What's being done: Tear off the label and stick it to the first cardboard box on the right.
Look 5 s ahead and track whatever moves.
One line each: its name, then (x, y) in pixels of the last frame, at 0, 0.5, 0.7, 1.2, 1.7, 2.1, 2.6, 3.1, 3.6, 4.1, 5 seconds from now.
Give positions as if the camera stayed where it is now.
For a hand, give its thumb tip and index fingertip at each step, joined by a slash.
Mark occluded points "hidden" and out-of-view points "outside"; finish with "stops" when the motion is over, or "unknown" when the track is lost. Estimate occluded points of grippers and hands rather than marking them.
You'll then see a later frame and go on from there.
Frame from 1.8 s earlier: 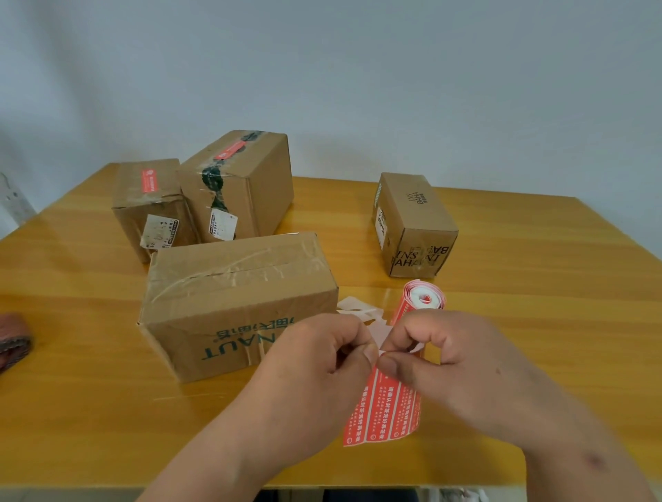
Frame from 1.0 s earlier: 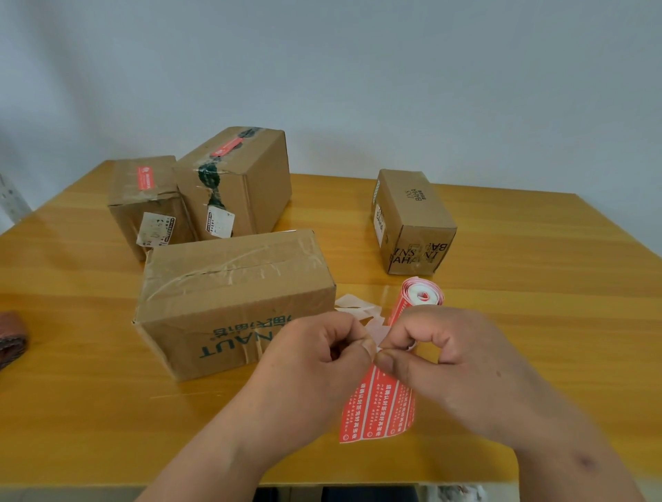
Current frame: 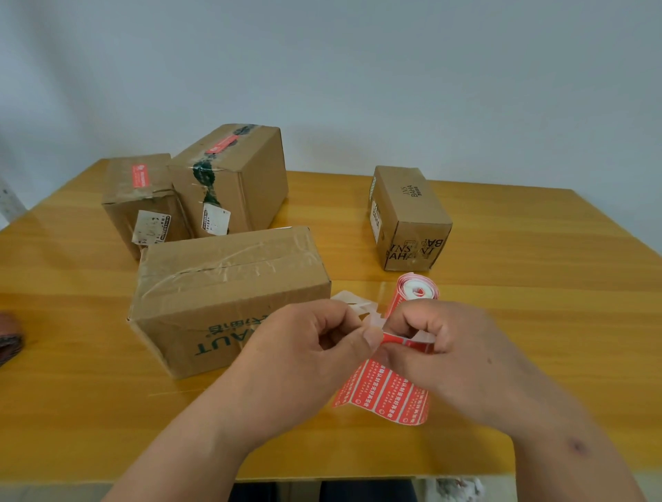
roll of red labels: (401, 347) (400, 346) (399, 347) (398, 344) (400, 343) (399, 344) (402, 342) (404, 344) (406, 341) (410, 339) (418, 362)
red label sticker: (350, 381) (351, 377) (352, 376) (347, 367) (351, 363) (350, 360) (355, 361) (357, 347) (357, 343) (356, 335) (347, 302)
left hand: (389, 325)/(374, 354) (369, 318)/(364, 354) (367, 318)/(365, 353) (368, 313)/(377, 332) (370, 328)/(367, 340) (362, 325)/(360, 342) (376, 334)/(371, 318) (363, 328)/(358, 306) (367, 335)/(355, 290) (367, 325)/(347, 282) (353, 311)/(325, 259)
right hand: (367, 347)/(387, 354) (365, 348)/(386, 361) (363, 347)/(389, 360) (361, 368)/(373, 348) (359, 361)/(385, 365) (359, 357)/(404, 359) (363, 361)/(376, 363) (363, 352)/(388, 358) (362, 358)/(380, 325) (362, 350)/(388, 324) (378, 338)/(404, 301)

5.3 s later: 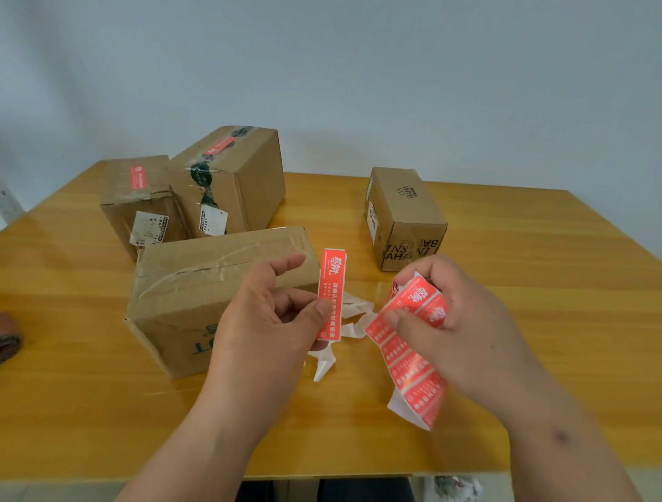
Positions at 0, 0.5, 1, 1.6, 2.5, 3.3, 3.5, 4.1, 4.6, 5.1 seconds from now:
roll of red labels: (408, 350) (387, 354) stops
red label sticker: (331, 295) (344, 310) (349, 325) (345, 328) (362, 318) (363, 315) (349, 335) (356, 318) (366, 312) (340, 326)
left hand: (333, 301)/(310, 251) (340, 319)/(324, 259) (363, 309)/(353, 274) (362, 310)/(364, 308) (359, 317)/(371, 318) (362, 314)/(370, 312) (362, 314)/(366, 302) (370, 320)/(370, 318) (357, 313)/(358, 300) (361, 316)/(360, 293)
right hand: (378, 307)/(393, 280) (381, 273)/(376, 246) (362, 285)/(362, 312) (368, 315)/(358, 329) (367, 321)/(359, 329) (371, 318)/(363, 328) (373, 314)/(366, 325) (361, 317)/(365, 329) (374, 315)/(370, 332) (366, 317)/(369, 332)

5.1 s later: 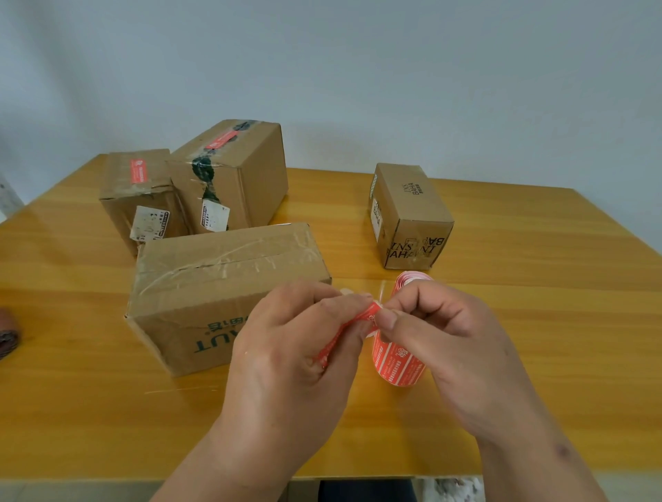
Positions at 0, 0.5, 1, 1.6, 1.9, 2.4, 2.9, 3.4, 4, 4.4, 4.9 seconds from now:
red label sticker: (346, 326) (343, 318) (362, 308) (342, 291) (344, 294) (358, 312) (343, 304) (341, 296) (341, 296) (339, 298) (342, 303)
left hand: (368, 316)/(368, 293) (367, 304)/(364, 296) (373, 300)/(365, 324) (355, 311)/(369, 325) (360, 313)/(371, 333) (364, 332)/(373, 344) (376, 327)/(380, 342) (372, 335)/(371, 358) (373, 335)/(373, 355) (374, 330)/(370, 356) (378, 329)/(375, 357)
right hand: (375, 317)/(377, 333) (374, 298)/(378, 315) (368, 314)/(359, 303) (366, 320)/(354, 311) (370, 322)/(356, 317) (374, 332)/(365, 322) (376, 334)/(363, 338) (378, 339)/(381, 353) (375, 340)/(377, 352) (376, 343)/(374, 354) (382, 344)/(375, 357)

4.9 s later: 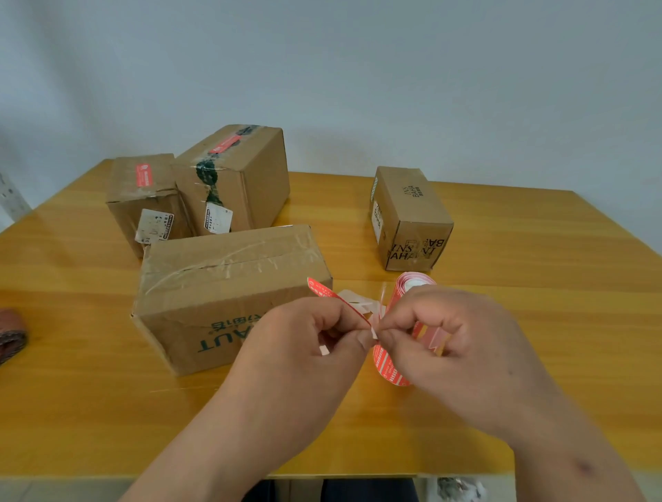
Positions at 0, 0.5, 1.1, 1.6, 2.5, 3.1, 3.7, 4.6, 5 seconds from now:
red label sticker: (342, 301) (372, 323) (382, 319) (385, 321) (377, 322) (371, 325) (363, 322) (324, 293) (258, 247)
white label backing paper: hidden hidden hidden hidden hidden hidden hidden (376, 314) (382, 333)
left hand: (378, 326)/(375, 354) (371, 321)/(376, 336) (381, 326)/(394, 311) (390, 325)/(397, 325) (384, 331)/(395, 335) (387, 334)/(387, 335) (373, 331)/(379, 341) (294, 280)/(308, 278) (227, 237)/(242, 244)
right hand: (382, 341)/(375, 354) (376, 343)/(370, 351) (384, 330)/(373, 338) (386, 324)/(381, 338) (382, 328)/(373, 342) (377, 330)/(367, 340) (371, 328)/(366, 337) (403, 322)/(406, 345) (396, 318)/(407, 345)

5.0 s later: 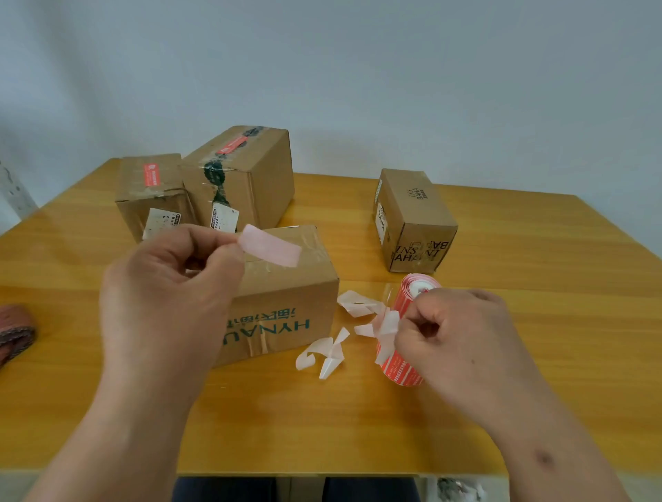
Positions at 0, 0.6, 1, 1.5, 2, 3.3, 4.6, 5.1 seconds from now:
red label sticker: (269, 246) (305, 266) (308, 263) (318, 266) (308, 278) (275, 276) (226, 236) (225, 222)
white label backing paper: (388, 333) (367, 292) (353, 371) stops
left hand: (239, 236)/(254, 244) (269, 257)/(280, 266) (272, 254)/(285, 258) (282, 261)/(300, 255) (324, 280)/(331, 287) (245, 280)/(248, 280) (194, 237)/(191, 243) (194, 224)/(192, 225)
right hand: (401, 319)/(412, 345) (368, 299)/(362, 308) (361, 282)/(380, 296) (347, 277)/(352, 264) (355, 260)/(352, 235) (314, 269)/(296, 248) (257, 217)/(253, 203) (264, 207)/(259, 197)

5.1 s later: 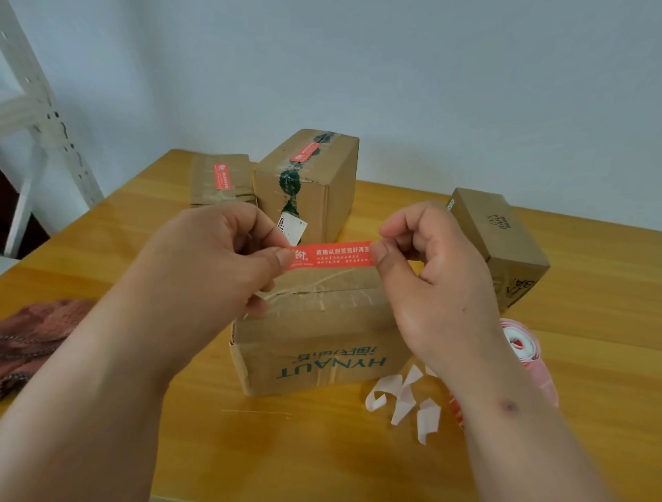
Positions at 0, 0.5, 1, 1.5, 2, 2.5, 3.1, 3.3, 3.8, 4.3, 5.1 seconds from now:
red label sticker: (330, 256) (326, 281) (325, 284) (326, 286) (326, 286) (326, 286) (326, 288) (327, 289) (327, 289) (327, 289) (322, 294)
left hand: (292, 252)/(294, 256) (292, 263)/(287, 227) (296, 266)/(294, 247) (298, 268)/(297, 244) (296, 268)/(298, 237) (297, 266)/(299, 229) (294, 262)/(299, 224) (297, 262)/(299, 224) (298, 263)/(300, 226) (318, 259)/(298, 221) (281, 287)/(302, 240)
right hand: (371, 242)/(378, 237) (354, 262)/(355, 257) (352, 266)/(350, 258) (350, 267)/(350, 259) (349, 264)/(350, 259) (350, 265)/(350, 258) (353, 267)/(348, 259) (352, 267)/(348, 260) (356, 270)/(355, 262) (331, 257)/(356, 235) (352, 274)/(359, 240)

